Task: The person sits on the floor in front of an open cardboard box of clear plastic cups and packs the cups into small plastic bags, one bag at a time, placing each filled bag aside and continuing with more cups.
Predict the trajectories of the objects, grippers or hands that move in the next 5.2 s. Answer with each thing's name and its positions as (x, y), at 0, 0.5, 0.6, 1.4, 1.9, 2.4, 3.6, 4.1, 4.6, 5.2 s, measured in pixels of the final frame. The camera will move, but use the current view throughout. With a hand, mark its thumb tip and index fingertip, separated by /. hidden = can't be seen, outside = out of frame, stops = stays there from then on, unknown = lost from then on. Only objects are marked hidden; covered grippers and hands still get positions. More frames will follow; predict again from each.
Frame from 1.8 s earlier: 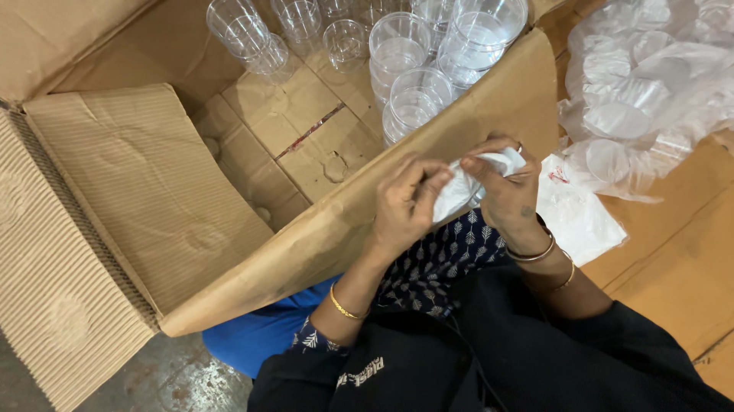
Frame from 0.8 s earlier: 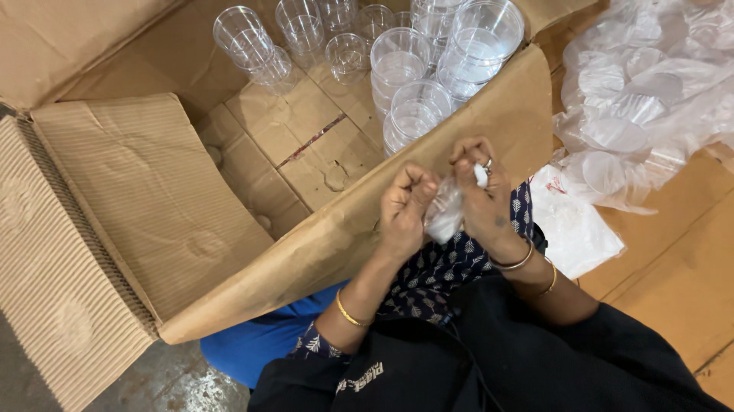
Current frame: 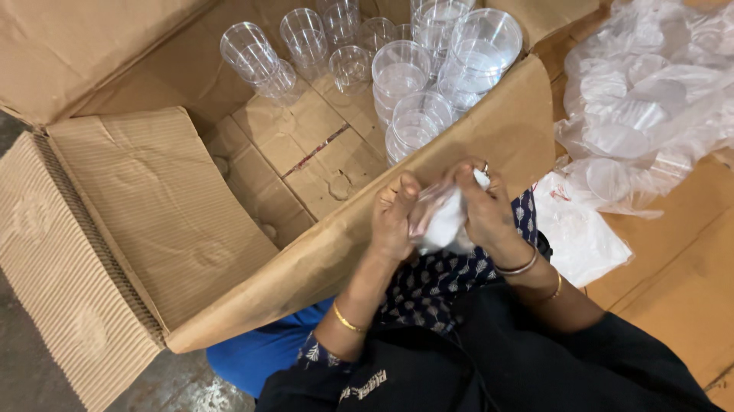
bunch of thin plastic bags: (461, 206) (556, 190) (551, 158) (584, 93) (586, 155) (570, 195) (611, 209) (534, 187) (488, 190) (451, 215)
clear plastic cup: (484, 46) (484, 46) (484, 46) (508, 99) (498, 156) (466, 192) (589, 152) hidden hidden hidden
thin clear plastic bag: (438, 217) (474, 173) (479, 137) (499, 115) (501, 165) (493, 203) (596, 150) hidden hidden hidden
left hand: (410, 184)/(418, 201) (430, 159)/(422, 139) (429, 109)/(424, 94) (463, 102)/(479, 51) (447, 137)/(479, 94) (446, 161)/(482, 140) (492, 211)/(481, 179) (507, 202)/(492, 154) (448, 178)/(449, 177) (445, 176)/(435, 193)
right hand: (460, 170)/(449, 183) (542, 159)/(571, 160) (541, 120)/(558, 116) (573, 63)/(566, 66) (564, 126)/(560, 132) (542, 170)/(546, 170) (591, 153)/(633, 142) (543, 175)/(559, 143) (482, 178)/(496, 171) (457, 171)/(454, 180)

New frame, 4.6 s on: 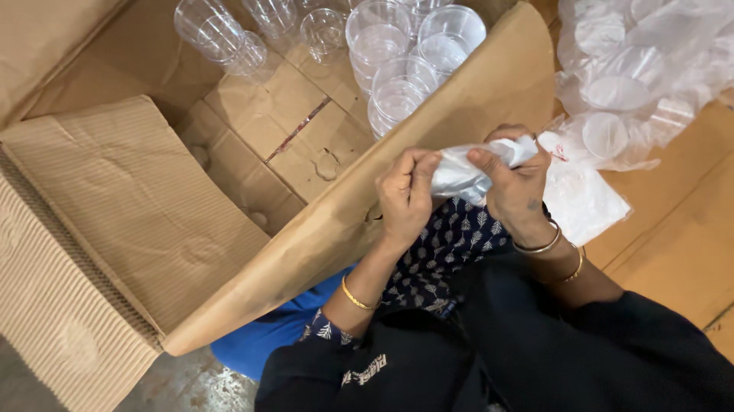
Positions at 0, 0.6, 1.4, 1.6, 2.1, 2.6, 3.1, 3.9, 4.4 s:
bunch of thin plastic bags: (479, 168) (443, 197) (435, 182) (440, 185) (450, 182) (454, 184) (555, 176) (542, 14) (527, 136)
clear plastic cup: outside outside outside outside outside outside outside outside (465, 225)
thin clear plastic bag: hidden hidden hidden hidden hidden (439, 193) (441, 187) outside (479, 197)
left hand: (435, 159)/(437, 157) (432, 157)/(423, 176) (410, 168)/(405, 157) (407, 157)/(403, 156) (426, 179)/(424, 167) (450, 189)/(435, 181) (410, 166)/(401, 153) outside (480, 211)/(489, 182)
right hand: (473, 155)/(487, 146) (446, 148)/(444, 157) (437, 159)/(443, 152) (438, 166)/(459, 153) (444, 158)/(454, 156) (462, 149)/(463, 152) (467, 132)/(466, 151) outside (501, 95)/(500, 96)

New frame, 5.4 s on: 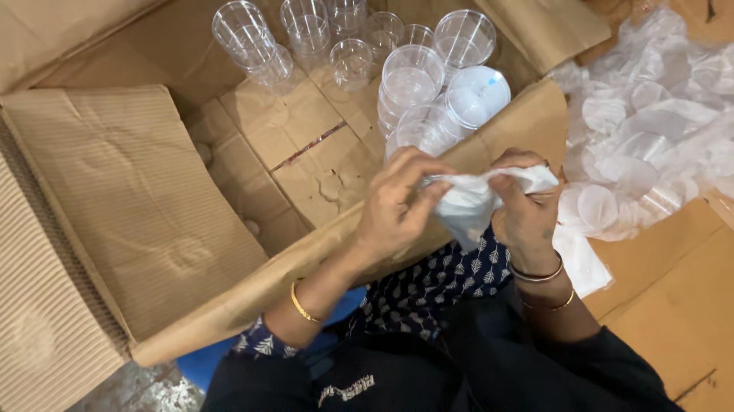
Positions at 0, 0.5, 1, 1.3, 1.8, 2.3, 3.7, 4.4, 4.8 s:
bunch of thin plastic bags: (482, 197) (483, 221) (471, 223) (501, 227) (551, 103) (525, 120) (508, 191) (490, 217) (485, 221)
clear plastic cup: (413, 73) (413, 73) (413, 73) (413, 73) (413, 73) (410, 82) (647, 106) stops
thin clear plastic bag: hidden hidden (453, 227) (433, 218) (426, 112) (418, 54) (644, 115) stops
left hand: (454, 187)/(457, 170) (468, 209)/(459, 197) (461, 225)/(452, 222) (394, 189)/(389, 187) (374, 75)/(368, 64) (373, 66)/(376, 59) (481, 183)/(486, 144) (465, 193)/(456, 196) (470, 205)/(461, 201)
right hand: (490, 170)/(498, 168) (476, 190)/(489, 190) (485, 179)/(473, 194) (481, 185)/(482, 202) (454, 82)/(452, 56) (465, 75)/(461, 71) (524, 170)/(531, 161) (492, 193)/(512, 187) (493, 192)/(502, 189)

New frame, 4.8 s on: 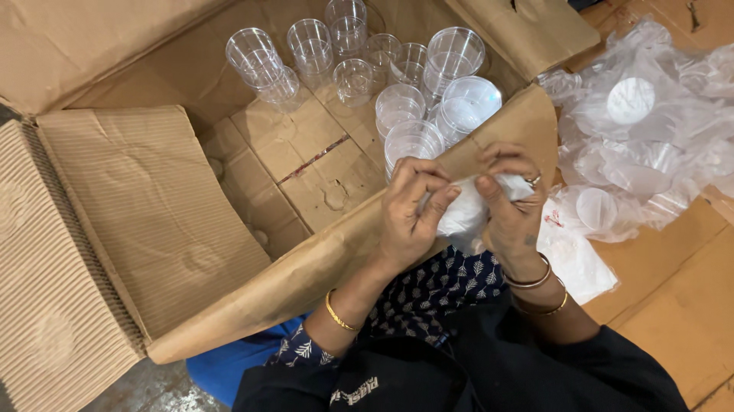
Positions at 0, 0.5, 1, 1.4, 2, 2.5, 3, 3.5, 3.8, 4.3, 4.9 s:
bunch of thin plastic bags: (476, 206) (468, 217) (460, 224) (463, 228) (494, 178) (534, 113) (511, 165) (523, 172) (523, 168) (501, 132) (553, 161)
clear plastic cup: (414, 147) (414, 147) (414, 147) (414, 147) (418, 158) (420, 163) (419, 151) (420, 168) (423, 167) (439, 152) (465, 284)
thin clear plastic bag: hidden hidden hidden (438, 229) (416, 167) (420, 128) (420, 128) (414, 139) (418, 140) (451, 139) (470, 281)
left hand: (459, 189)/(452, 187) (469, 208)/(459, 196) (460, 208)/(453, 198) (420, 194)/(421, 195) (371, 153)/(364, 148) (393, 157)/(397, 161) (386, 143)/(388, 131) (398, 162)/(410, 167) (404, 156)/(419, 165) (402, 134)/(425, 130) (446, 261)/(465, 233)
right hand: (483, 180)/(491, 178) (483, 175)/(475, 190) (476, 179)/(469, 195) (475, 178)/(470, 199) (450, 129)/(457, 127) (452, 139)/(446, 127) (447, 129)/(434, 126) (443, 136)/(441, 136) (451, 136)/(460, 136) (500, 114)/(502, 111) (499, 211)/(489, 206)

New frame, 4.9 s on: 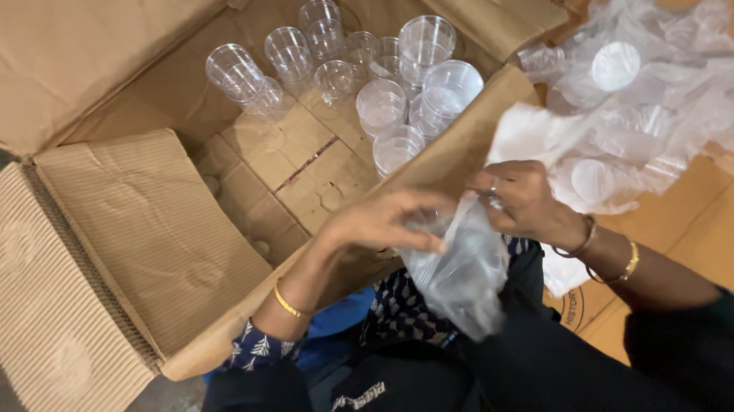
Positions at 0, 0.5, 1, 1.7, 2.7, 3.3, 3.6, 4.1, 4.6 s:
bunch of thin plastic bags: (530, 137) outside (511, 164) (469, 201) (534, 133) (581, 59) (534, 117) (558, 172) (683, 128)
clear plastic cup: (453, 269) (574, 148) hidden hidden hidden hidden hidden hidden hidden
clear plastic cup: (453, 88) (453, 88) (453, 88) (453, 88) (453, 88) (447, 103) (444, 102) (474, 144) (631, 179)
thin clear plastic bag: (461, 265) (578, 148) hidden hidden hidden hidden hidden hidden hidden
thin clear plastic bag: hidden hidden hidden (474, 220) (452, 154) (476, 100) (464, 100) (499, 149) (641, 166)
left hand: (435, 248)/(453, 219) (425, 202)/(429, 178) (464, 195)/(442, 145) (442, 186)/(439, 173) (399, 118)/(394, 110) (414, 98)/(417, 96) (403, 84)/(407, 87) (447, 115)/(461, 116) (499, 190)/(511, 175)
right hand: (483, 193)/(472, 189) (633, 122)/(626, 102) (521, 161)/(541, 140) (464, 176)/(474, 169) (479, 88)/(482, 79) (463, 77)/(468, 76) (466, 68)/(468, 73) (497, 126)/(490, 132) (656, 100)/(648, 108)

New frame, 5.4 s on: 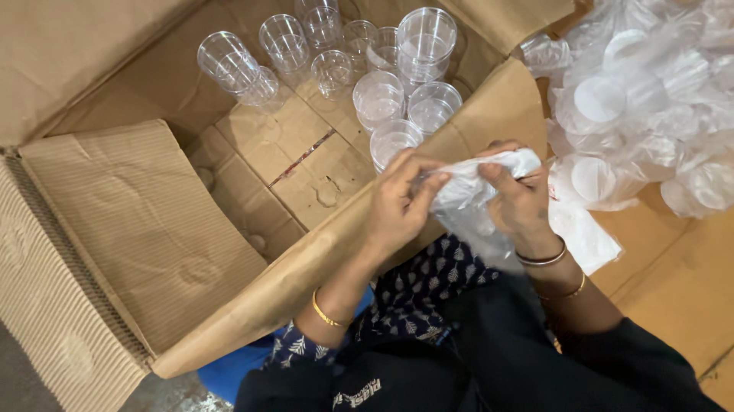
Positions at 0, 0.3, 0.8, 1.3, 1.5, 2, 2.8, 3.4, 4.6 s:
bunch of thin plastic bags: (482, 183) (465, 194) (461, 209) (523, 190) (528, 118) (558, 60) (528, 65) (516, 112) (512, 98)
thin clear plastic bag: (473, 220) (467, 231) (455, 221) (437, 170) (427, 87) (419, 64) (418, 55) (418, 98) (404, 86)
left hand: (452, 176)/(450, 164) (436, 177)/(431, 178) (441, 192)/(439, 191) (384, 165)/(381, 143) (388, 70)/(380, 52) (411, 34)/(394, 38) (375, 50)/(382, 34) (366, 72)/(372, 67) (377, 71)/(380, 68)
right hand: (480, 170)/(488, 155) (466, 178)/(479, 168) (462, 157)/(457, 166) (495, 146)/(523, 154) (476, 69)/(482, 53) (446, 59)/(440, 51) (457, 31)/(458, 30) (458, 86)/(469, 85) (454, 75)/(459, 84)

